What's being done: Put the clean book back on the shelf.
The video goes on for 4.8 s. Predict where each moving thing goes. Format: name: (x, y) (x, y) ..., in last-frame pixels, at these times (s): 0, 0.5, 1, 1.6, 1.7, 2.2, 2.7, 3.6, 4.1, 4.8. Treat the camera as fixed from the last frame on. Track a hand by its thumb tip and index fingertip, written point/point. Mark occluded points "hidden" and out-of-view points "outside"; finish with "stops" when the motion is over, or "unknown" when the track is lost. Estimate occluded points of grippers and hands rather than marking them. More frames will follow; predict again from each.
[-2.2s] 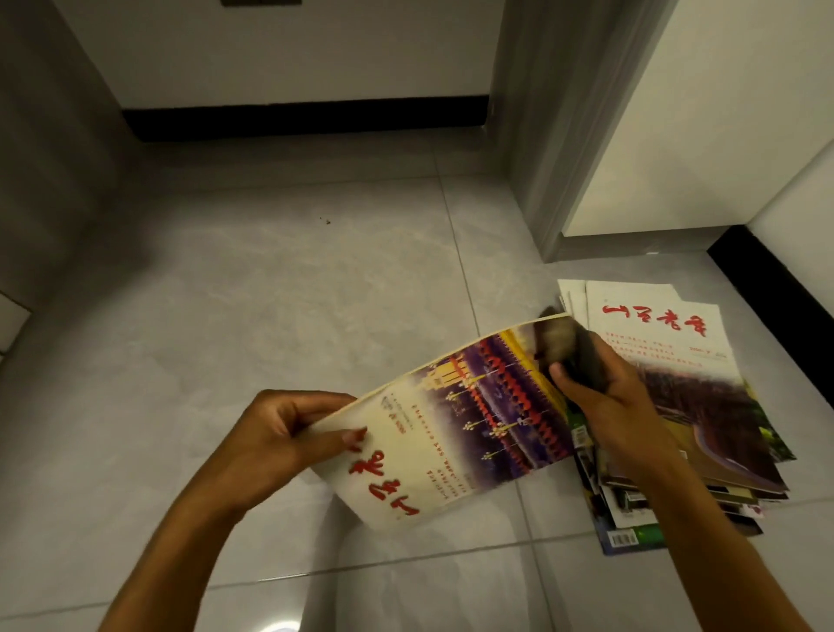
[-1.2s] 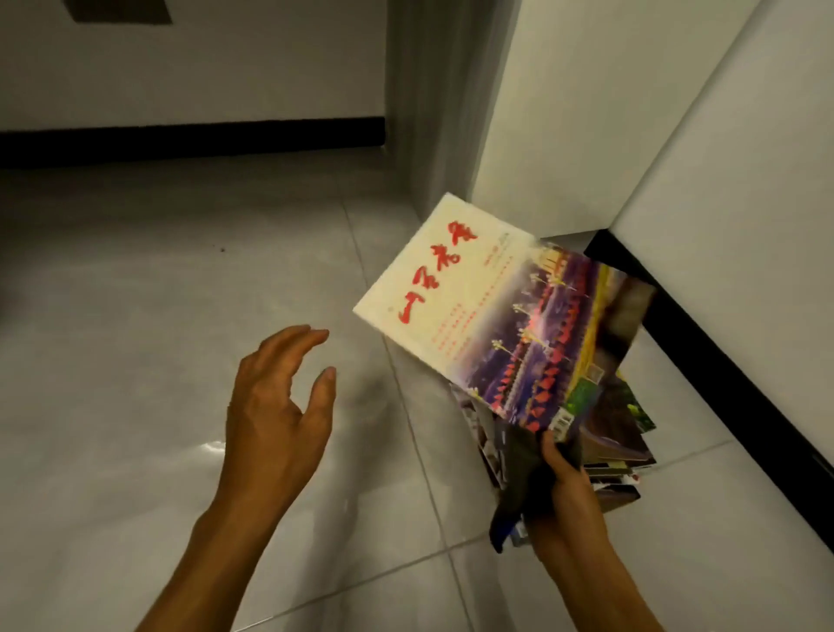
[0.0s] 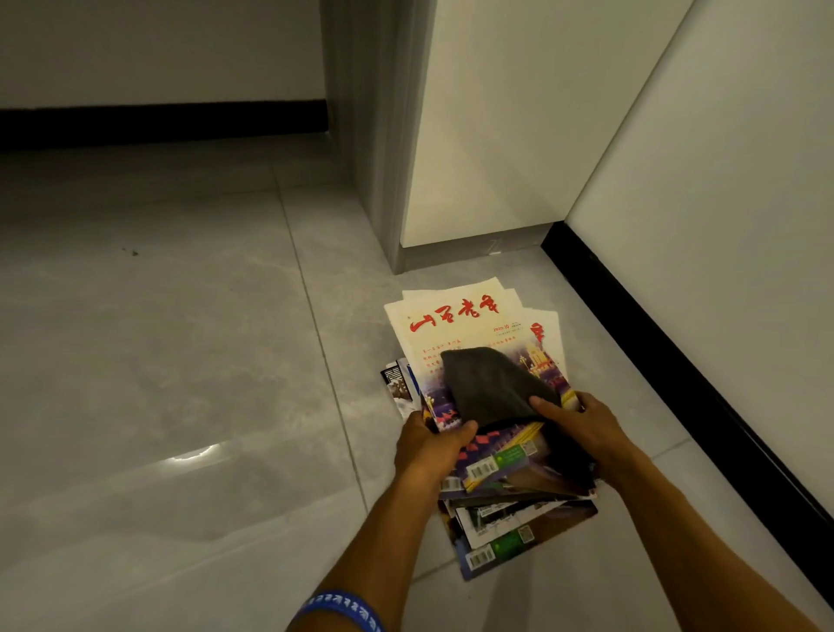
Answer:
dark gray cloth: (495, 388) (455, 455) (361, 524) (210, 511) (119, 501) hidden hidden hidden hidden hidden
white and purple magazine with red title: (480, 378) (437, 442) (338, 525) (166, 502) (41, 493) hidden hidden hidden hidden hidden
stack of white magazines with red titles: (537, 358) (508, 394) (423, 450) (286, 384) (229, 288) hidden hidden hidden hidden hidden
left hand: (480, 419)/(448, 415) (429, 503)/(413, 470) (315, 568)/(304, 545) (104, 553)/(132, 514) outside/(25, 510) unknown
right hand: (532, 397)/(554, 399) (500, 468)/(529, 444) (409, 544)/(448, 498) (304, 533)/(376, 435) (267, 530)/(371, 398) unknown

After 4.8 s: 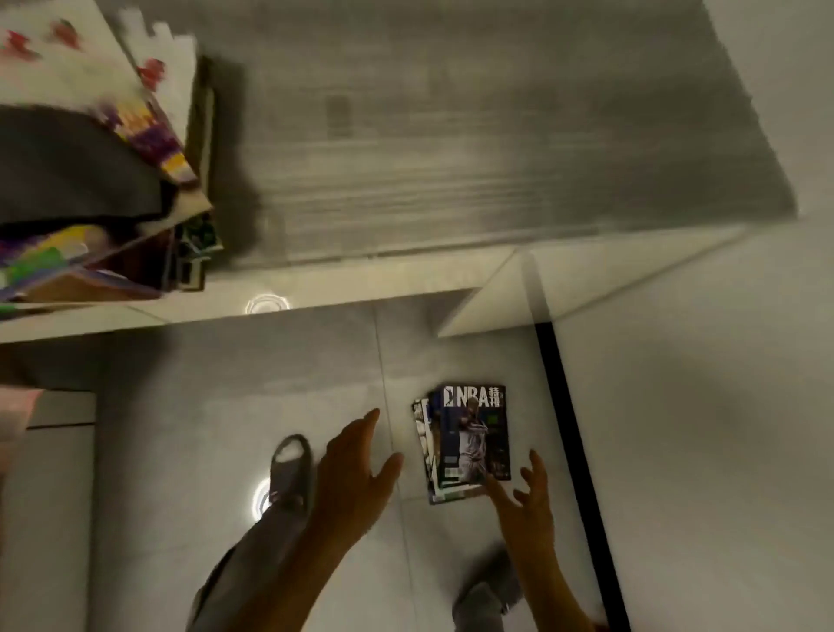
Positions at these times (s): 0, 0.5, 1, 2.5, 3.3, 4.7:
bunch of NBA magazines: (472, 435) (472, 435) (470, 445) (516, 349) (468, 135) (485, 175)
left hand: (408, 454)/(381, 414) (463, 474)/(442, 458) (448, 464)/(439, 458) (432, 423)/(397, 325) (415, 146)/(378, 114) (403, 160)/(391, 143)
right hand: (487, 483)/(522, 450) (492, 476)/(504, 462) (474, 470)/(494, 460) (570, 393)/(571, 356) (519, 142)/(523, 132) (524, 157)/(525, 159)

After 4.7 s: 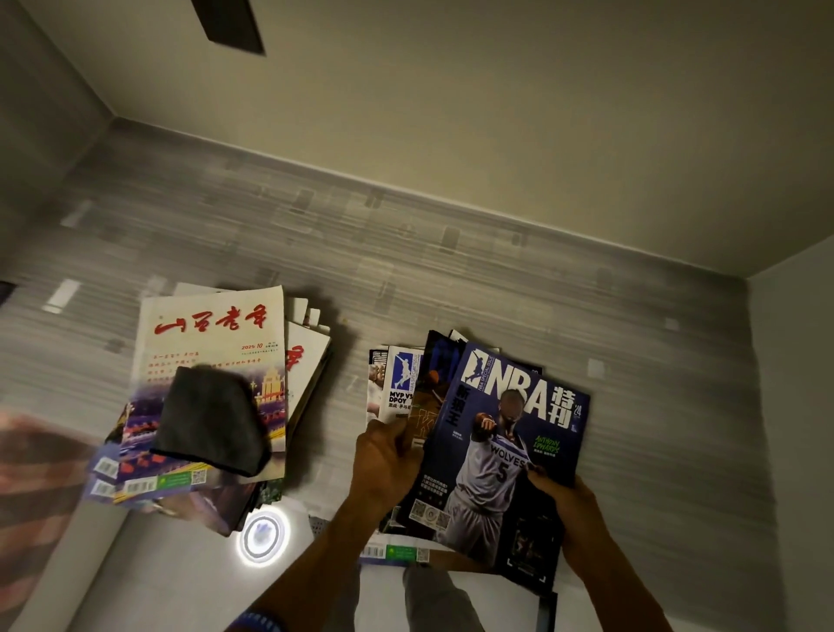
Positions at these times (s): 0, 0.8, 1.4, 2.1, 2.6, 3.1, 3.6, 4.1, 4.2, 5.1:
bunch of NBA magazines: (493, 463) (479, 465) (458, 373) (458, 379) (442, 371) hidden hidden hidden hidden hidden
left hand: (420, 448)/(418, 428) (437, 459)/(431, 429) (414, 384)/(376, 341) (386, 355)/(379, 325) (385, 369)/(365, 326) unknown
right hand: (523, 476)/(533, 463) (515, 485)/(522, 453) (513, 401)/(512, 365) (509, 415)/(523, 388) (488, 398)/(496, 362) unknown

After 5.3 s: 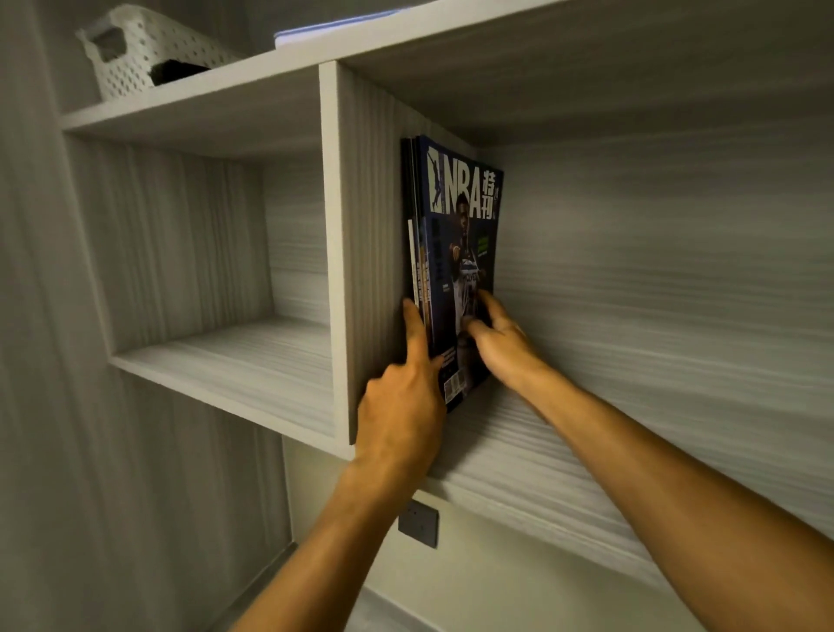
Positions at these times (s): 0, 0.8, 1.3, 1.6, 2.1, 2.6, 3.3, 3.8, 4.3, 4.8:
bunch of NBA magazines: (453, 271) (445, 206) stops
bunch of magazines with girl on cover: outside outside outside outside outside outside outside outside (497, 297) (478, 270)
left hand: (442, 356)/(408, 294) outside outside outside outside outside outside (507, 568)/(494, 518) (470, 271)/(464, 245) (474, 264)/(455, 241)
right hand: (466, 312)/(475, 282) outside outside outside outside outside outside (759, 546)/(771, 500) (564, 300)/(601, 250) (447, 414)/(464, 355)

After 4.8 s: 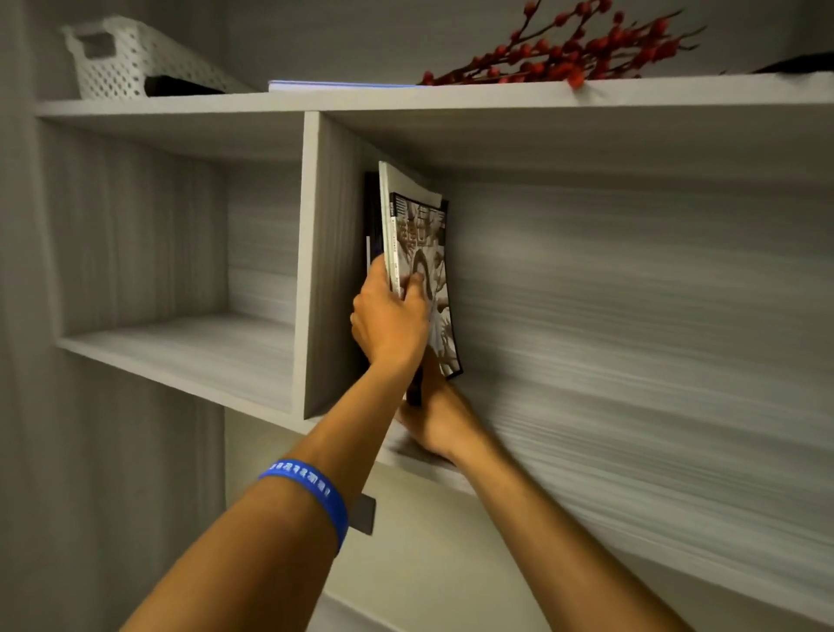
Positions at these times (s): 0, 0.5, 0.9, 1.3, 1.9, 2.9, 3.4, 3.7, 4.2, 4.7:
bunch of magazines with girl on cover: (420, 280) (420, 272) (425, 331) stops
left hand: (416, 276)/(404, 256) (375, 356)/(378, 337) outside outside outside outside outside outside outside outside
right hand: (388, 395)/(406, 349) (385, 387)/(414, 338) outside outside outside outside outside outside outside outside

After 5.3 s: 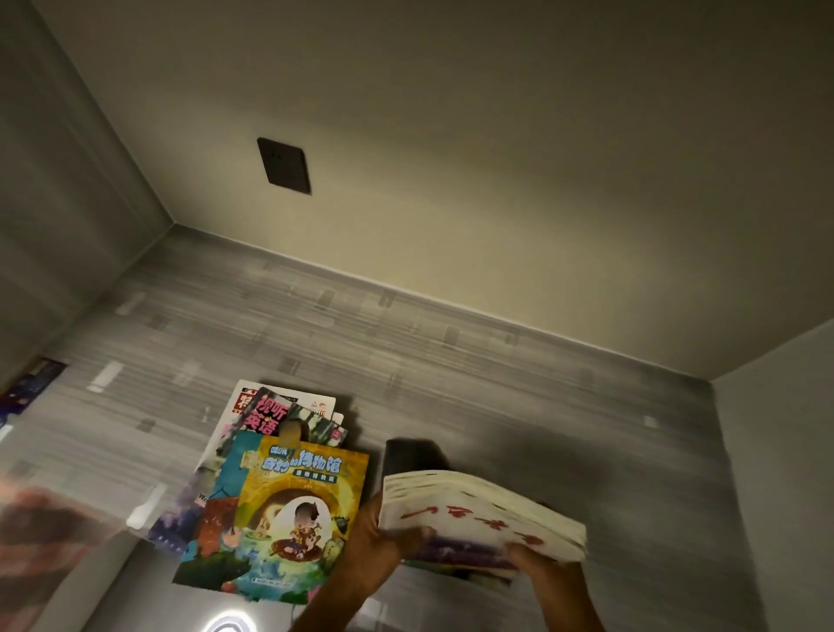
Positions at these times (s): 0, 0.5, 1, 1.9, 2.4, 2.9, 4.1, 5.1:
white and purple magazine with red title: (476, 532) (354, 326) hidden hidden hidden hidden hidden hidden
stack of white magazines with red titles: (480, 508) (373, 303) hidden hidden hidden hidden hidden hidden
bunch of colorful children's magazines: (276, 502) (276, 502) (276, 502) (276, 502) (276, 502) (276, 502) (295, 497) (270, 471)
left hand: (438, 530)/(427, 490) (291, 366)/(288, 285) unknown
right hand: (493, 537)/(509, 502) (421, 372)/(473, 261) unknown

